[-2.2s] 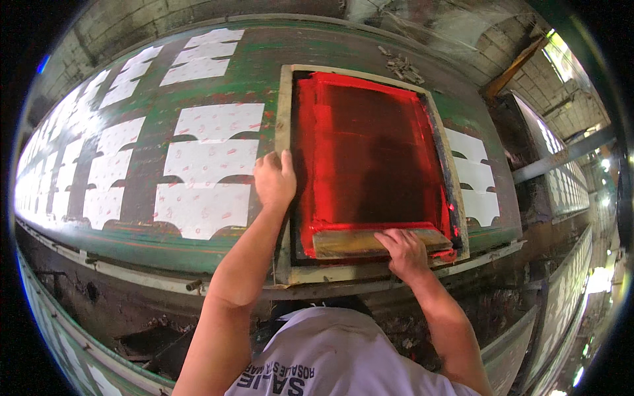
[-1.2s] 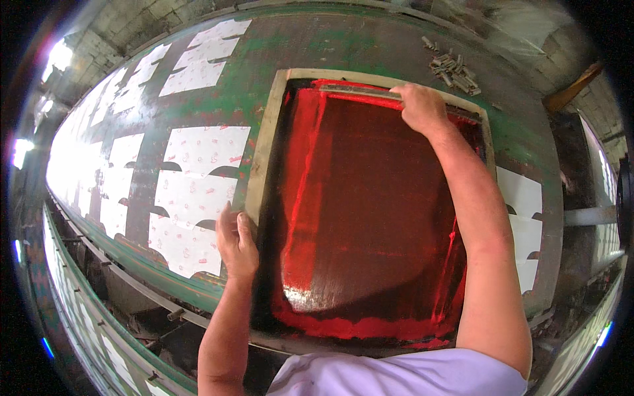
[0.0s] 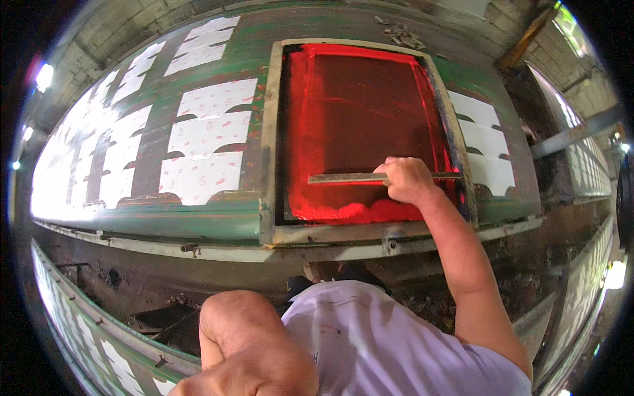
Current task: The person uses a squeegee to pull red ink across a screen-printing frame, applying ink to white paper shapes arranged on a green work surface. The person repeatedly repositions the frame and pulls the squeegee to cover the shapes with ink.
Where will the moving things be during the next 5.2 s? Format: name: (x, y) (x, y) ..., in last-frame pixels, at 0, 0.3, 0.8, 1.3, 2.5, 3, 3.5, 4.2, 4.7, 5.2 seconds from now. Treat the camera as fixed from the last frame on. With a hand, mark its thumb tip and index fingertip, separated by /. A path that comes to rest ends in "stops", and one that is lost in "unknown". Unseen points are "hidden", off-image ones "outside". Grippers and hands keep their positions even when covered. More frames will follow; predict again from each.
wooden screen-printing frame with red ink: (365, 131) (365, 131) (365, 131) (355, 132) (405, 125) (441, 139) (446, 138) (453, 140) (456, 146) (451, 150)
wooden squeegee: (386, 178) (388, 207) (394, 219) (510, 206) (510, 206) (510, 206) (510, 206) (506, 201) (501, 200) (480, 123)
left hand: outside outside outside/(498, 379) (348, 117)/(332, 111) (330, 116)/(317, 115) (406, 133)/(391, 130) (414, 137)/(396, 134) (425, 144)/(410, 137) (429, 136)/(409, 131) (428, 140)/(412, 137)
right hand: (390, 180)/(378, 175) (382, 217)/(379, 202) (403, 238)/(403, 209) (452, 179)/(463, 157) (498, 164)/(503, 147) (518, 175)/(523, 160) (520, 181)/(525, 167) (505, 204)/(495, 198) (501, 204)/(494, 194) (479, 125)/(471, 120)

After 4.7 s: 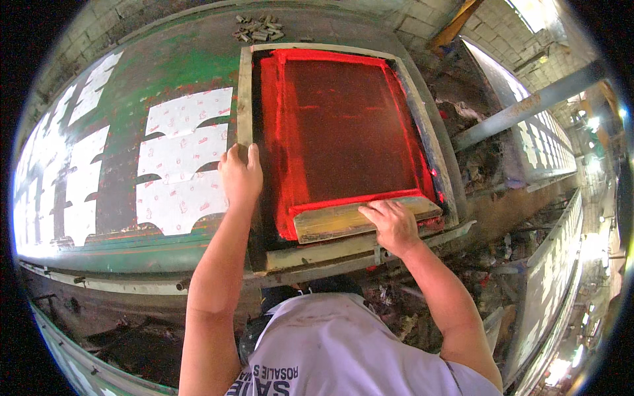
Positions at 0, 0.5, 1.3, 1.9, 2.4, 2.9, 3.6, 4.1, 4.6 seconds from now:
wooden screen-printing frame with red ink: (342, 144) (339, 140) (335, 137) (339, 146) (344, 144) (339, 139) (334, 133) (195, 165) (131, 334)
wooden squeegee: (369, 218) (347, 110) (336, 57) (353, 152) (360, 226) (313, 391) stops
left hand: (253, 147)/(234, 146) (247, 154)/(233, 154) (242, 163)/(231, 162) (248, 152)/(231, 151) (255, 154)/(234, 152) (252, 160)/(234, 165) (253, 155)/(232, 160) (130, 252)/(117, 263) outside
right hand: (380, 219)/(363, 207) (352, 114)/(339, 109) (341, 63)/(333, 60) (362, 152)/(353, 149) (362, 243)/(362, 221) (435, 162)/(437, 144) (454, 140)/(449, 127) (318, 132)/(298, 96) (108, 224)/(82, 212)

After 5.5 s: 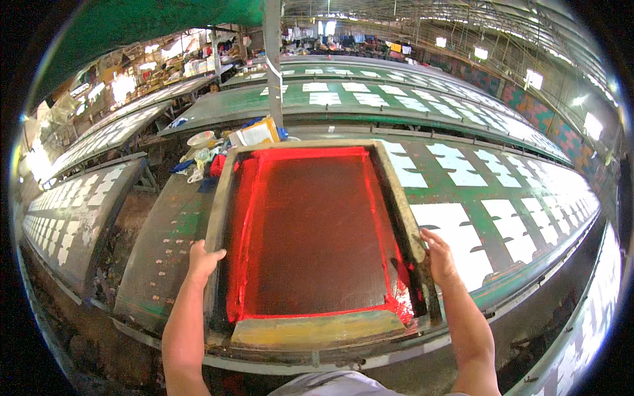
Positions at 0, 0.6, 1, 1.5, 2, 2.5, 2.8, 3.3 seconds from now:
wooden screen-printing frame with red ink: (315, 243) (323, 247) (341, 250) (343, 256) (338, 259) (334, 269) (333, 268) (333, 265)
wooden squeegee: (319, 329) (319, 329) (319, 329) (319, 329) (350, 339) (371, 322) (373, 337) (358, 282)
left hand: (224, 253)/(217, 244) (238, 269)/(232, 263) (251, 271)/(245, 263) (250, 274)/(237, 266) (256, 270)/(243, 260) (259, 266)/(245, 253) (261, 268)/(246, 253) (260, 267)/(243, 257)
right hand: (430, 242)/(422, 231) (430, 252)/(424, 244) (441, 255)/(434, 247) (422, 284)/(423, 267) (378, 352)/(365, 337) (368, 330)/(353, 322) (370, 344)/(354, 332) (356, 287)/(341, 275)

